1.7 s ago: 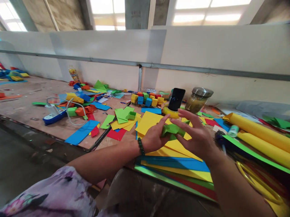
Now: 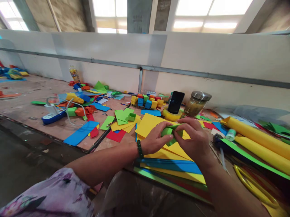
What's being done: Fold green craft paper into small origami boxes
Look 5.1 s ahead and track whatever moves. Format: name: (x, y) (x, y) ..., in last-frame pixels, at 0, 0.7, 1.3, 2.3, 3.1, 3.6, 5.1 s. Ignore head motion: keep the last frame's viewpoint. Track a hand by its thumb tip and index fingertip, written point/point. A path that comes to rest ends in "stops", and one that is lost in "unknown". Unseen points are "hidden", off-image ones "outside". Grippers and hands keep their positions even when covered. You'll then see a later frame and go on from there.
small green origami box: (170, 135) (167, 139) (163, 126) (169, 141) (166, 127) (168, 127) (165, 132)
left hand: (174, 136)/(175, 128) (163, 136)/(167, 134) (161, 127)/(164, 127) (165, 138)/(165, 142) (164, 126)/(167, 127) (165, 126)/(169, 128) (167, 131)/(168, 134)
right hand: (176, 129)/(177, 132) (171, 134)/(166, 126) (176, 123)/(177, 125) (166, 133)/(166, 124) (172, 129)/(175, 124) (169, 129)/(171, 128) (176, 141)/(165, 131)

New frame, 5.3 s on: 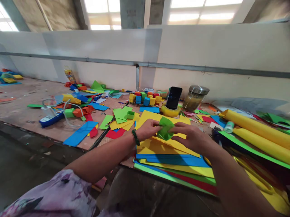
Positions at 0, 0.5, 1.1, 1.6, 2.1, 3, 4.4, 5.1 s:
small green origami box: (165, 128) (165, 124) (167, 124) (167, 125) (165, 123) (168, 122) (166, 132) (166, 133)
left hand: (164, 128)/(167, 131) (162, 124)/(166, 126) (163, 122)/(166, 127) (164, 124)/(168, 127) (163, 123)/(167, 126) (163, 123)/(167, 124) (171, 133)/(171, 133) (166, 133)/(166, 136)
right hand: (174, 136)/(167, 134) (172, 131)/(168, 131) (173, 130)/(170, 130) (173, 130)/(171, 128) (174, 129)/(168, 125) (168, 126)/(167, 126) (173, 135)/(171, 136) (170, 135)/(169, 137)

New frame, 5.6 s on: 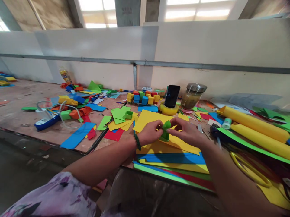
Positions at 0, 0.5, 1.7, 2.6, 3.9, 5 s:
small green origami box: (165, 131) (167, 134) (162, 121) (167, 136) (164, 133) (163, 138)
left hand: (162, 130)/(164, 130) (162, 136)/(164, 134) (158, 118)/(159, 117) (166, 131)/(170, 133) (162, 136)/(163, 138) (160, 133)/(163, 133)
right hand: (167, 130)/(169, 129) (169, 135)/(169, 137) (178, 114)/(170, 112) (170, 124)/(163, 127) (165, 129)/(168, 134) (163, 135)/(166, 134)

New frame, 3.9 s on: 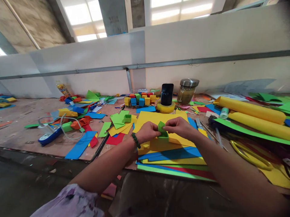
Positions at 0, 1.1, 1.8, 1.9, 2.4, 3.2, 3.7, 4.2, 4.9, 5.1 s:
small green origami box: (163, 131) (163, 136) (163, 132) (164, 132) (165, 123) (162, 128) stops
left hand: (162, 134)/(163, 136) (159, 132)/(163, 131) (164, 132)/(163, 121) (167, 130)/(164, 118) (172, 135)/(167, 115) (163, 133)/(167, 118) (162, 132)/(167, 118) (162, 133)/(167, 119) (167, 132)/(166, 120) (167, 136)/(170, 123)
right hand: (163, 127)/(167, 131) (162, 133)/(165, 132) (168, 131)/(165, 131) (168, 129)/(166, 130) (169, 122)/(166, 122) (167, 124)/(166, 128) (165, 127)/(162, 127) (166, 124)/(166, 130) (167, 129)/(163, 126) (165, 131)/(166, 135)

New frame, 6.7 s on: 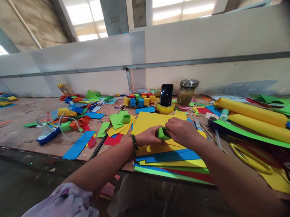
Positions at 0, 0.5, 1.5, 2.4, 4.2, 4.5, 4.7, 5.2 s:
small green origami box: (164, 134) (163, 135) (163, 136) (162, 138) (135, 122) stops
green rectangular paper sheet: (247, 133) (247, 133) (247, 133) (247, 133) (247, 133) (239, 130) (243, 126) (171, 148)
left hand: (169, 147)/(167, 135) (167, 145)/(166, 137) (162, 143)/(163, 138) (163, 144)/(165, 136) (157, 122)/(159, 113) (157, 125)/(159, 117) (157, 123)/(158, 115) (156, 163)/(159, 154)
right hand: (167, 129)/(168, 131) (163, 130)/(167, 132) (169, 134)/(168, 135) (163, 132)/(166, 135) (177, 123)/(177, 115) (250, 134)/(248, 133) (271, 132)/(264, 135) (183, 162)/(174, 158)

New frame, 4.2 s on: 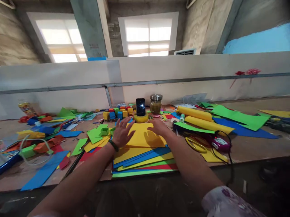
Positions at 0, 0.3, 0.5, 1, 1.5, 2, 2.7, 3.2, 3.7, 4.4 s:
green rectangular paper sheet: (193, 128) (188, 127) (188, 123) (144, 149) (144, 151) (145, 153) (146, 136) (142, 129) (142, 146) (141, 143)
left hand: (133, 129)/(134, 121) (133, 131)/(135, 125) (133, 130)/(134, 123) (133, 165)/(136, 157) (115, 152)/(115, 150) (131, 171)/(133, 162) (132, 124)/(130, 128) (129, 131)/(131, 130) (128, 148)/(123, 153) (131, 143)/(123, 145)
right hand: (150, 128)/(150, 122) (193, 128)/(192, 128) (199, 124)/(198, 127) (154, 158)/(148, 157) (163, 158)/(163, 159) (163, 162)/(164, 165) (158, 125)/(162, 126) (158, 133)/(159, 132) (154, 144)/(161, 149) (152, 139)/(160, 142)

